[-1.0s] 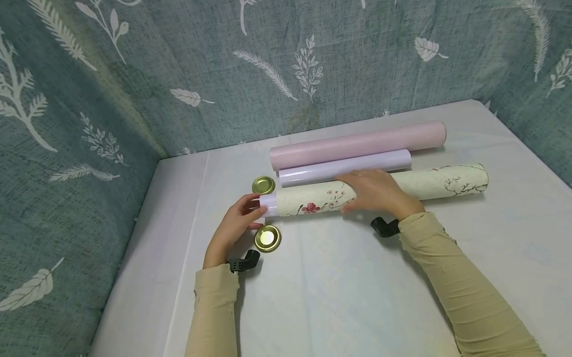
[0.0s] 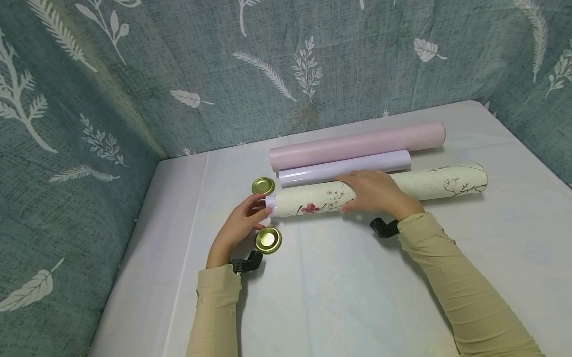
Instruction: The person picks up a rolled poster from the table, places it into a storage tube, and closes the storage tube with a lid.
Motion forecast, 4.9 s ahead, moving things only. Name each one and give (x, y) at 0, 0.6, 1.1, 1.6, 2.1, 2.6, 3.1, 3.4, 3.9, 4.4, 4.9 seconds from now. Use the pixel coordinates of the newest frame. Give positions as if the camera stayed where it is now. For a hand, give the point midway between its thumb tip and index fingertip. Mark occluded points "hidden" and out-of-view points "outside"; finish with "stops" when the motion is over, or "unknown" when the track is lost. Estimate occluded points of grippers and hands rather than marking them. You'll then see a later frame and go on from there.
left hand: (263, 201) (265, 202) (268, 202) (270, 203) (272, 203) (273, 203) (275, 204) (271, 205) (265, 220) (267, 223) (259, 215)

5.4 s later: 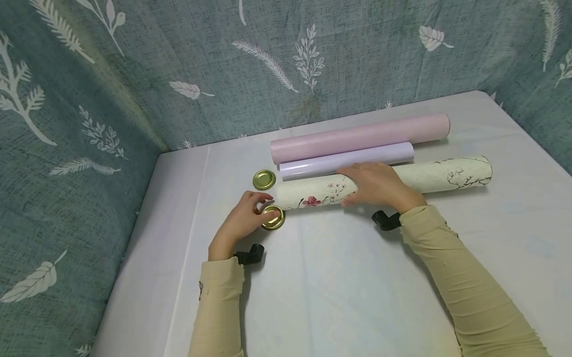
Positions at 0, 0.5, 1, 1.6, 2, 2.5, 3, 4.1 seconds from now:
gold metal lid: (273, 217) (273, 216) (264, 207) (256, 200) (255, 200) (252, 198) (256, 199) (262, 201)
left hand: (269, 206) (273, 214) (263, 203) (256, 199) (251, 200) (249, 201) (250, 202) (255, 198)

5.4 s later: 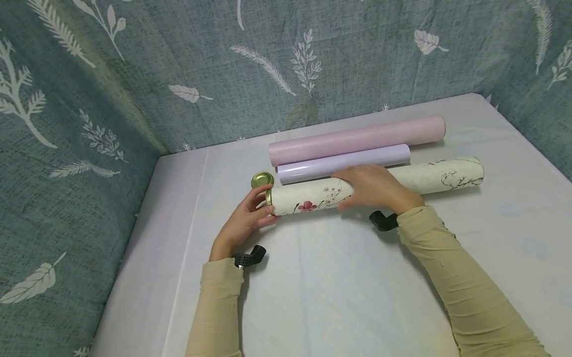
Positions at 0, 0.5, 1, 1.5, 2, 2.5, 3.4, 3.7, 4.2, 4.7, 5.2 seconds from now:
cream floral storage tube: (379, 185) (378, 186) (378, 186) (379, 186) (380, 186) (381, 187) (389, 192) stops
gold metal lid: (269, 200) (269, 202) (271, 203) (271, 203) (273, 204) (273, 204) (282, 218) stops
left hand: (266, 198) (264, 195) (265, 196) (267, 197) (268, 197) (269, 196) (274, 195) (276, 191) (271, 184) (273, 173) (273, 178)
right hand: (327, 193) (327, 194) (326, 193) (327, 193) (327, 195) (328, 194) (337, 201) (337, 200) (336, 194) (334, 174) (328, 148)

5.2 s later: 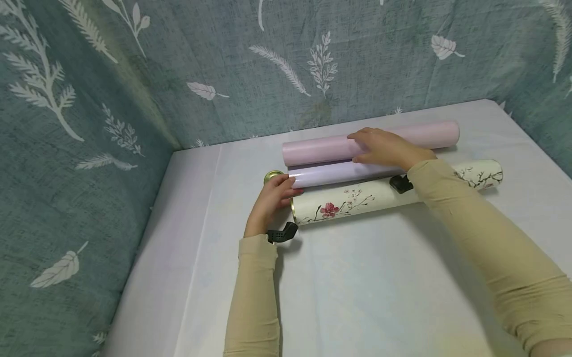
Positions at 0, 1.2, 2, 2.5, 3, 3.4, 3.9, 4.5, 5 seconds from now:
rolled lavender-white poster: (355, 171) (352, 172) (338, 173) (316, 172) (308, 171) (303, 171) (301, 171) (282, 175) (272, 175)
pink storage tube: (371, 145) (382, 134) (412, 151) stops
left hand: (286, 177) (288, 179) (270, 170) (245, 164) (239, 165) (246, 165) (259, 167) (248, 170) (242, 171)
right hand: (342, 149) (348, 140) (382, 150) (378, 158) stops

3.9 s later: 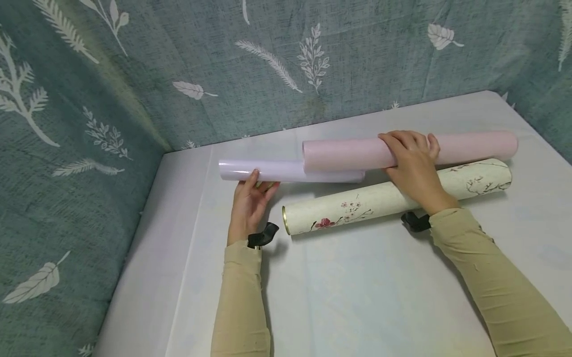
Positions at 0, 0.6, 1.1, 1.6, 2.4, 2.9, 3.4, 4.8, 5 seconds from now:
rolled lavender-white poster: (292, 172) (271, 177) (261, 177) (253, 177) (243, 177) (234, 182) (228, 181) (244, 177) (246, 175)
left hand: (249, 168) (237, 171) (232, 173) (223, 173) (215, 174) (204, 180) (197, 182) (210, 174) (212, 172)

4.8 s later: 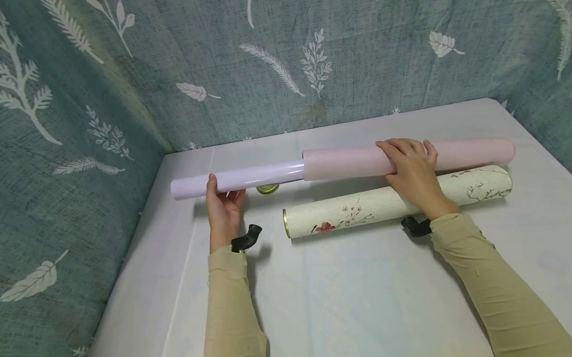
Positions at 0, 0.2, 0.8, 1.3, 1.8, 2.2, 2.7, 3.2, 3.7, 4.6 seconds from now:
rolled lavender-white poster: (245, 178) (247, 177) (246, 176) (253, 173) (256, 173) (256, 174) (262, 172) (263, 172) (269, 171) (271, 171)
left hand: (211, 175) (213, 173) (194, 176) (193, 176) (190, 177) (190, 178) (195, 175) (197, 172) (204, 171) (205, 169)

